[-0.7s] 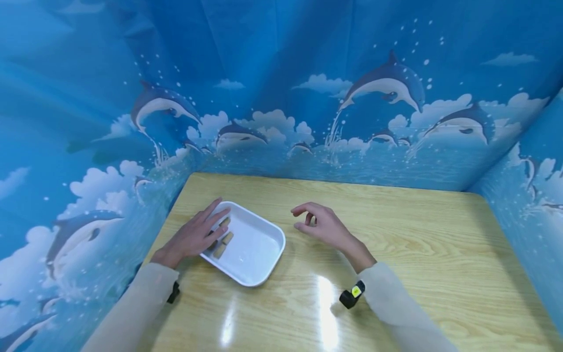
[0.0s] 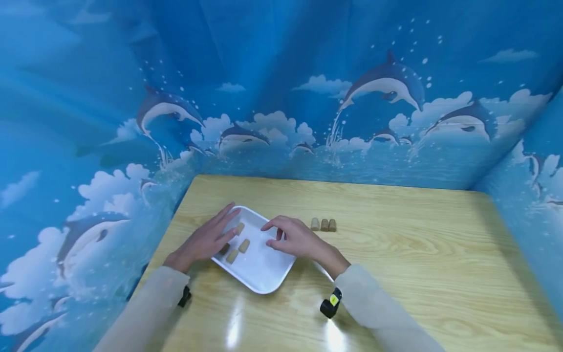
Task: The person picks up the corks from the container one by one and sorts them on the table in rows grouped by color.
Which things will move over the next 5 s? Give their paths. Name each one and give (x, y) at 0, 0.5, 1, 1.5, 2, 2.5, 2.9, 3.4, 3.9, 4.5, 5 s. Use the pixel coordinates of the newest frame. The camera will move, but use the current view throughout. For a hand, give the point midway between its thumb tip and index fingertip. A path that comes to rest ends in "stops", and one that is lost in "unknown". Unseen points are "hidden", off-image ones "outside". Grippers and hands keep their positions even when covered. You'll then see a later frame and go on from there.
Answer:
light tan cork: (244, 245) (244, 245) (248, 250) (251, 248) (254, 248) (261, 245) (276, 240) (297, 230) (313, 232) (314, 239) (314, 242)
right hand: (263, 238) (248, 242) (242, 248) (249, 248) (253, 249) (259, 246) (275, 241) (296, 231) (311, 233) (314, 239) (314, 241)

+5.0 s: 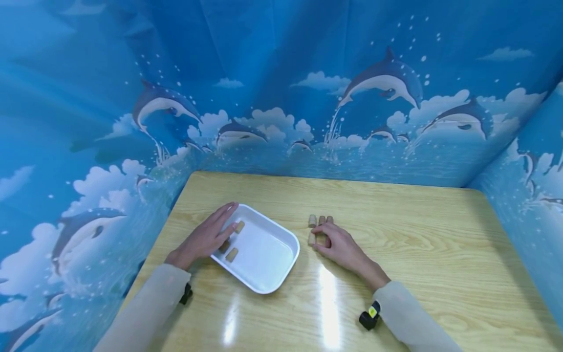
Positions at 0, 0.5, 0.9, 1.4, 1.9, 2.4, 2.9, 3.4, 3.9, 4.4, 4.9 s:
light tan cork: (232, 254) (232, 254) (232, 254) (232, 254) (232, 254) (232, 254) (232, 254) (232, 254) (238, 251) (249, 242) (253, 237)
right hand: (311, 239) (311, 238) (301, 227) (279, 228) (253, 236) (236, 246) (228, 252) (227, 258) (235, 250) (246, 243) (251, 239)

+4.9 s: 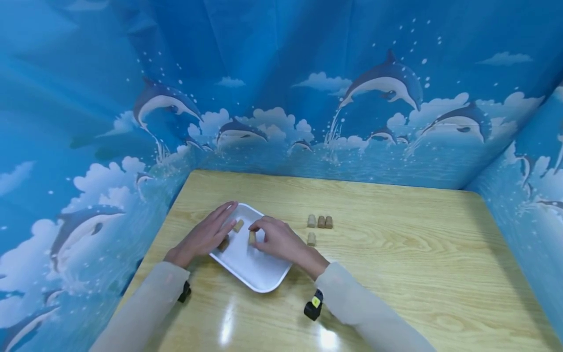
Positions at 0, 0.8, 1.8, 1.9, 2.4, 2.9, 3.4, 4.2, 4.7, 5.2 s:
light tan cork: (252, 237) (270, 226) (309, 227) (312, 227) (318, 235) (320, 237) (320, 237) (320, 238) hidden hidden
right hand: (250, 238) (268, 227) (307, 227) (309, 228) (317, 235) (319, 238) (319, 238) (319, 238) (305, 225) (270, 220)

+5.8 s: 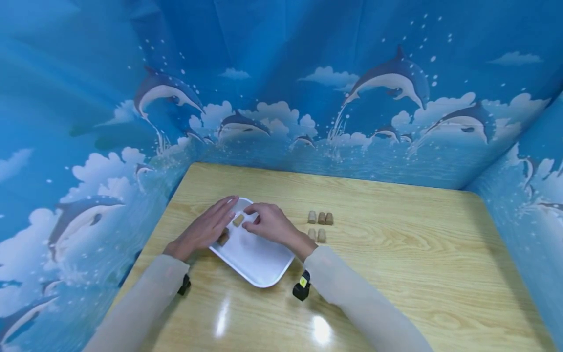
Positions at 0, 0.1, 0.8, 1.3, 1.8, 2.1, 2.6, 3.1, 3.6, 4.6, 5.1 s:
light tan cork: (238, 220) (238, 220) (238, 220) (237, 221) (241, 219) (250, 217) (270, 209) (288, 210) (311, 210) (334, 229) (331, 234)
right hand: (243, 218) (241, 219) (238, 224) (239, 223) (242, 219) (250, 216) (270, 208) (288, 208) (311, 210) (334, 229) (331, 234)

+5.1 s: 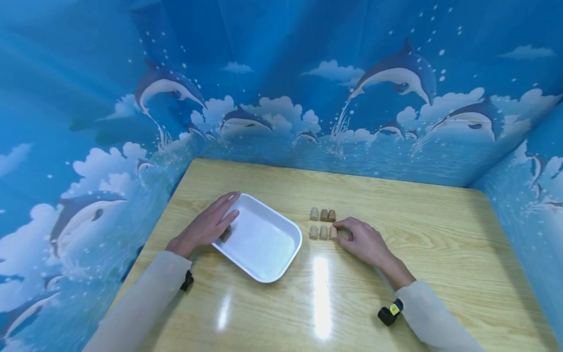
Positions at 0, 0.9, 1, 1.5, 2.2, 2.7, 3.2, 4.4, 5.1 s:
dark brown cork: hidden hidden hidden hidden (224, 227) (224, 227) (224, 227) (225, 236) (258, 238)
dark brown cork: (226, 235) (226, 235) (226, 235) (226, 235) (226, 235) (226, 235) (226, 235) (229, 241) (245, 242)
right hand: (333, 232) (327, 221) (322, 220) (294, 215) (257, 217) (241, 219) (227, 221) (227, 244) (257, 240)

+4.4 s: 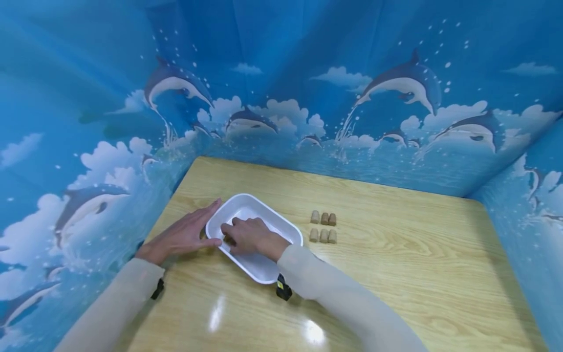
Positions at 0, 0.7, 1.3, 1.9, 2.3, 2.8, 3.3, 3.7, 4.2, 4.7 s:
dark brown cork: (227, 235) (260, 238) (277, 234) (299, 231) (311, 233) (314, 244) (312, 252) stops
dark brown cork: (230, 241) (247, 242) stops
right hand: (229, 243) (259, 241) (276, 234) (299, 231) (311, 233) (315, 245) (313, 252) (313, 254) (313, 250) (305, 236)

